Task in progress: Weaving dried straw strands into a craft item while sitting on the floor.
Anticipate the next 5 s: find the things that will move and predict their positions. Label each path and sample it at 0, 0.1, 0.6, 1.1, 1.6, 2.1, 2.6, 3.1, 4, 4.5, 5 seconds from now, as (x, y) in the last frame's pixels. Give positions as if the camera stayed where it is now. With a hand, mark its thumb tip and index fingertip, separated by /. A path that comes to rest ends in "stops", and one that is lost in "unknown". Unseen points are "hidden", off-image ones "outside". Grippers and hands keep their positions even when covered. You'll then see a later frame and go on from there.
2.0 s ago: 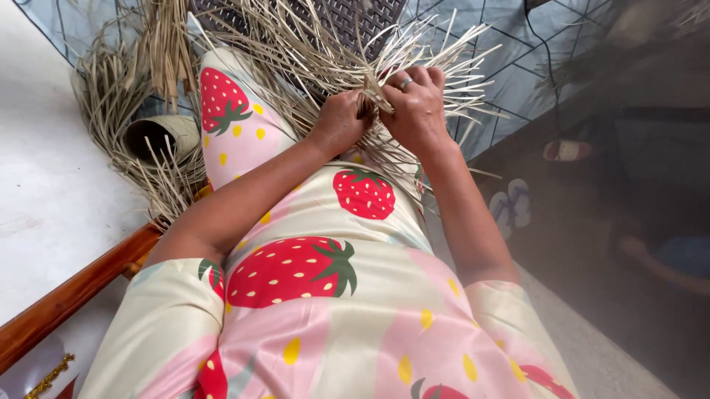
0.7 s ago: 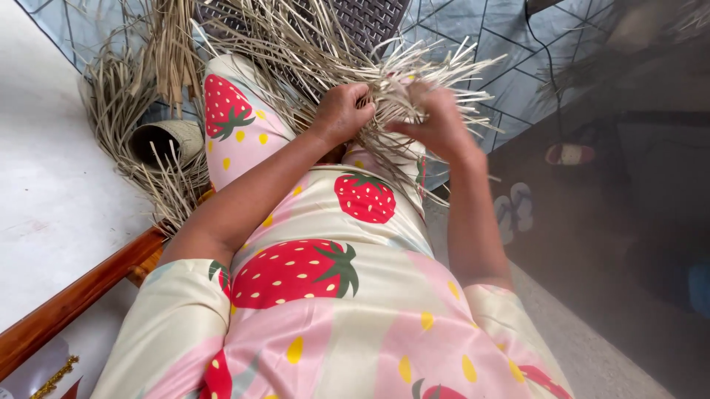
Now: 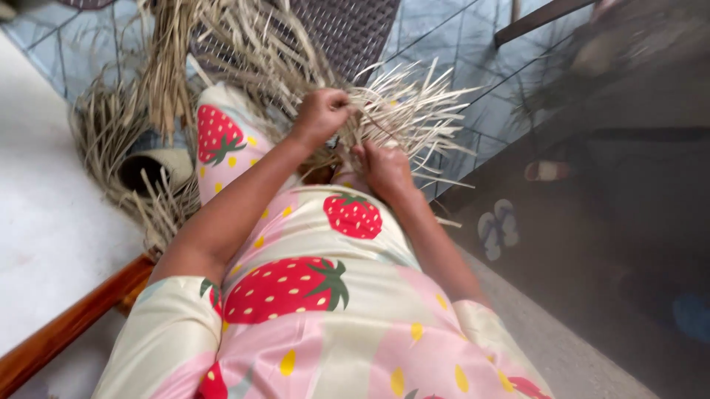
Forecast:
partly woven straw craft with loose strands: (364, 120) (354, 116) (359, 108) (349, 104) (343, 106) (349, 105) (351, 99) (343, 102) (343, 100) (340, 107) (334, 116)
left hand: (351, 108)/(349, 108) (325, 79)/(327, 77) (345, 131)/(335, 127) (349, 113)/(346, 119) (357, 109)/(341, 128) (344, 104)/(337, 119) (355, 122)/(347, 115) (351, 119)/(345, 121) (354, 120)/(338, 88) (348, 123)/(334, 78) (323, 110)/(320, 88)
right hand: (357, 150)/(371, 156) (356, 154)/(369, 162) (362, 137)/(365, 139) (352, 139)/(358, 142) (345, 141)/(355, 148) (347, 141)/(359, 146) (353, 118)/(351, 112) (351, 116)/(347, 112) (353, 114)/(350, 109) (345, 121)/(352, 119) (341, 122)/(326, 112)

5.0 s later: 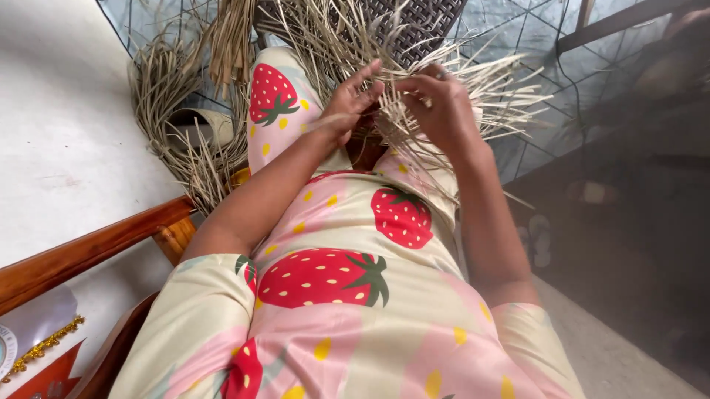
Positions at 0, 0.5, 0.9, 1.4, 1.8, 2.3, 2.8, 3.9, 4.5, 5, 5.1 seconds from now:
partly woven straw craft with loose strands: (393, 94) (398, 91) (403, 87) (410, 92) (411, 93) (411, 82) (414, 75) (409, 98) (399, 97) stops
left hand: (381, 86)/(379, 61) (387, 113)/(388, 107) (377, 101)/(382, 103) (262, 28)/(253, 2) (359, 75)/(330, 23) (389, 95)/(407, 82) (420, 98)/(438, 104) (391, 120)/(391, 114) (385, 127)/(384, 124) stops
right hand: (401, 102)/(389, 89) (401, 102)/(402, 98) (407, 109)/(410, 110) (433, 110)/(435, 105) (426, 115)/(427, 107) (413, 106)/(418, 106) (418, 109)/(419, 111) (439, 100)/(440, 66) (422, 110)/(398, 61) (415, 118)/(400, 64) (415, 119)/(401, 66)

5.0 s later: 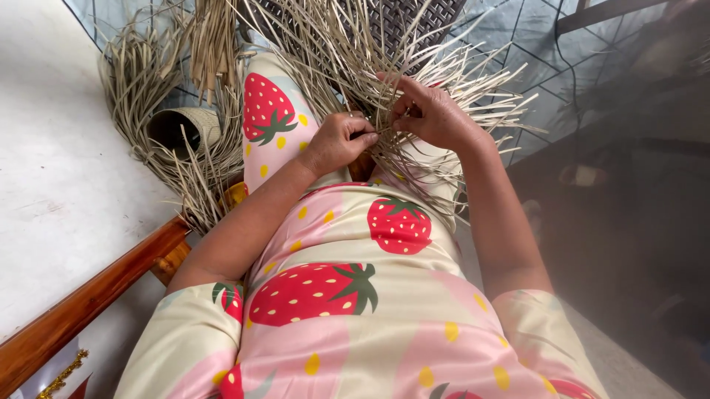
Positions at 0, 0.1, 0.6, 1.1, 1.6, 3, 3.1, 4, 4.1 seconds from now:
partly woven straw craft with loose strands: (384, 111) (384, 111) (385, 111) (397, 115) (392, 107) (393, 116) (394, 115) (399, 110) (399, 107)
left hand: (371, 140)/(373, 137) (372, 140)/(373, 139) (374, 139)/(376, 141) (379, 137)/(384, 139) (383, 138)/(383, 142) (383, 134)/(386, 141) (383, 135)/(387, 141) (394, 135)/(387, 132) (395, 138)/(388, 135)
right hand: (401, 129)/(380, 76) (401, 129)/(381, 78) (403, 124)/(394, 79) (424, 139)/(421, 130) (383, 130)/(384, 123) (395, 145)/(398, 141) (390, 147)/(398, 146) (398, 137)/(401, 134) (392, 129)/(396, 130)

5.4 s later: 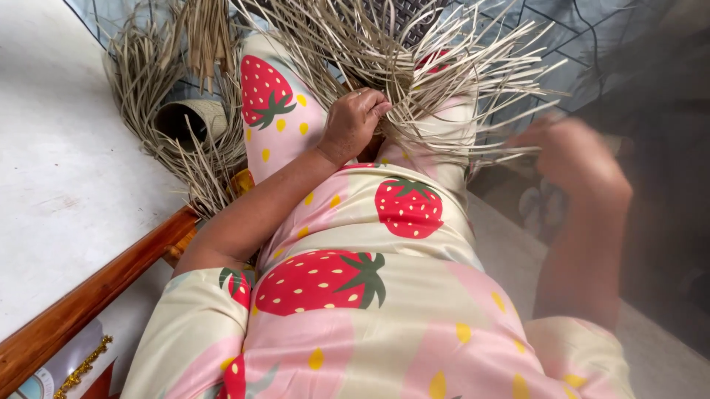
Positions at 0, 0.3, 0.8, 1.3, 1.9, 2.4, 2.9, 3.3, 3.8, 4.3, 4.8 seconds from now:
partly woven straw craft with loose strands: (399, 89) (407, 87) (405, 93) (406, 90) (411, 96) (416, 90) (414, 87) (416, 90) (414, 92) stops
left hand: (386, 108)/(383, 107) (393, 109)/(389, 107) (395, 112)/(392, 110) (397, 117)/(397, 113) (401, 122)/(401, 117) (400, 120)/(401, 115) (400, 116)/(402, 112) (400, 117)/(401, 113) (400, 114)/(402, 113) (403, 125)/(405, 116) (401, 118)/(395, 121)
right hand: (535, 160)/(513, 147) (474, 117)/(462, 127) (394, 125)/(406, 124) (402, 128)/(407, 124) (408, 134)/(407, 127) (430, 113)/(437, 100) (422, 126)/(426, 122) (428, 119)/(434, 107) (408, 133)/(411, 125) (432, 114)/(442, 107) (413, 145)/(423, 144)

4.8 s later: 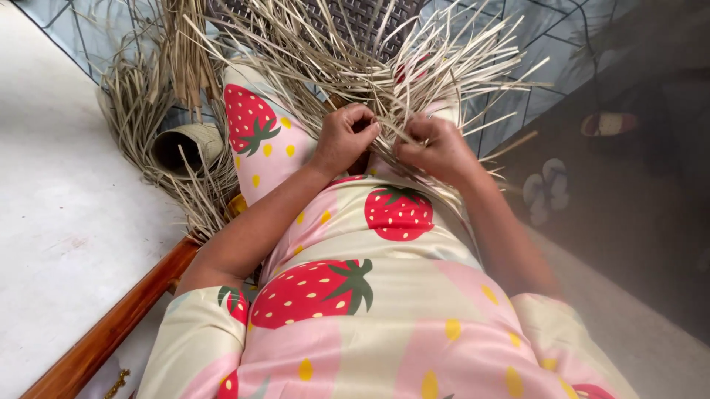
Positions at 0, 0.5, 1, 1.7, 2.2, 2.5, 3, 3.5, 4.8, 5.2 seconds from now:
partly woven straw craft with loose strands: (388, 104) (388, 103) (380, 103) (382, 100) (386, 102) (384, 101) (379, 100) (382, 109) (415, 91) (384, 108)
left hand: (380, 127)/(375, 130) (376, 126)/(376, 127) (381, 136)/(380, 131) (379, 127)/(377, 131) (379, 124)/(380, 118) (381, 129)/(383, 123) (379, 139)/(385, 129) (376, 121)/(379, 118) (335, 106)/(343, 123) (365, 107)/(364, 103)
right hand: (395, 151)/(404, 149) (408, 145)/(418, 137) (381, 127)/(379, 124) (397, 148)/(400, 143) (393, 139)/(405, 135) (379, 122)/(381, 118) (385, 122)/(387, 110) (390, 153)/(395, 144) (492, 77)/(394, 140) (610, 88)/(558, 87)

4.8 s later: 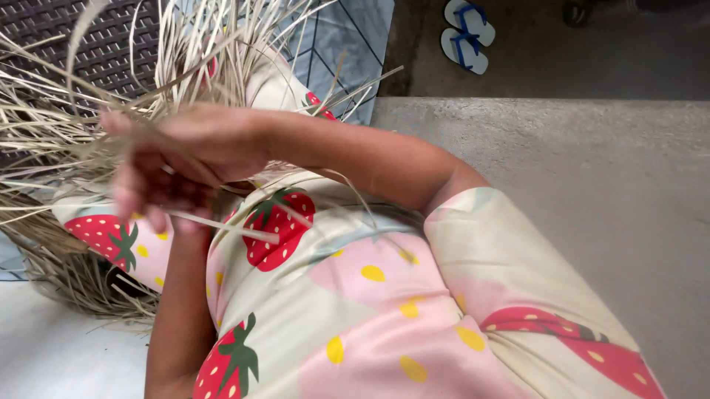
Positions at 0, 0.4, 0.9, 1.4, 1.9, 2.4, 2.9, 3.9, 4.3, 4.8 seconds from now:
partly woven straw craft with loose strands: (183, 116) (209, 132) (215, 133) (207, 133) (202, 121) (208, 120) (206, 132) (200, 146) stops
left hand: (183, 160)/(205, 166) (197, 145)/(191, 143) (202, 150)/(207, 148) (198, 145)/(190, 141) (189, 145)/(187, 142) (160, 142)/(165, 136) (84, 203)/(40, 216) (75, 186)/(73, 178) (92, 221)/(26, 188) (177, 201)/(178, 183)
right hand: (120, 109)/(138, 218) outside/(224, 34) (282, 136)/(290, 129) (210, 131)/(206, 126) (216, 141)/(223, 136) (217, 139)/(227, 139) (206, 138)/(221, 141) (218, 166)/(190, 144) outside/(352, 365) (287, 354)/(305, 392)

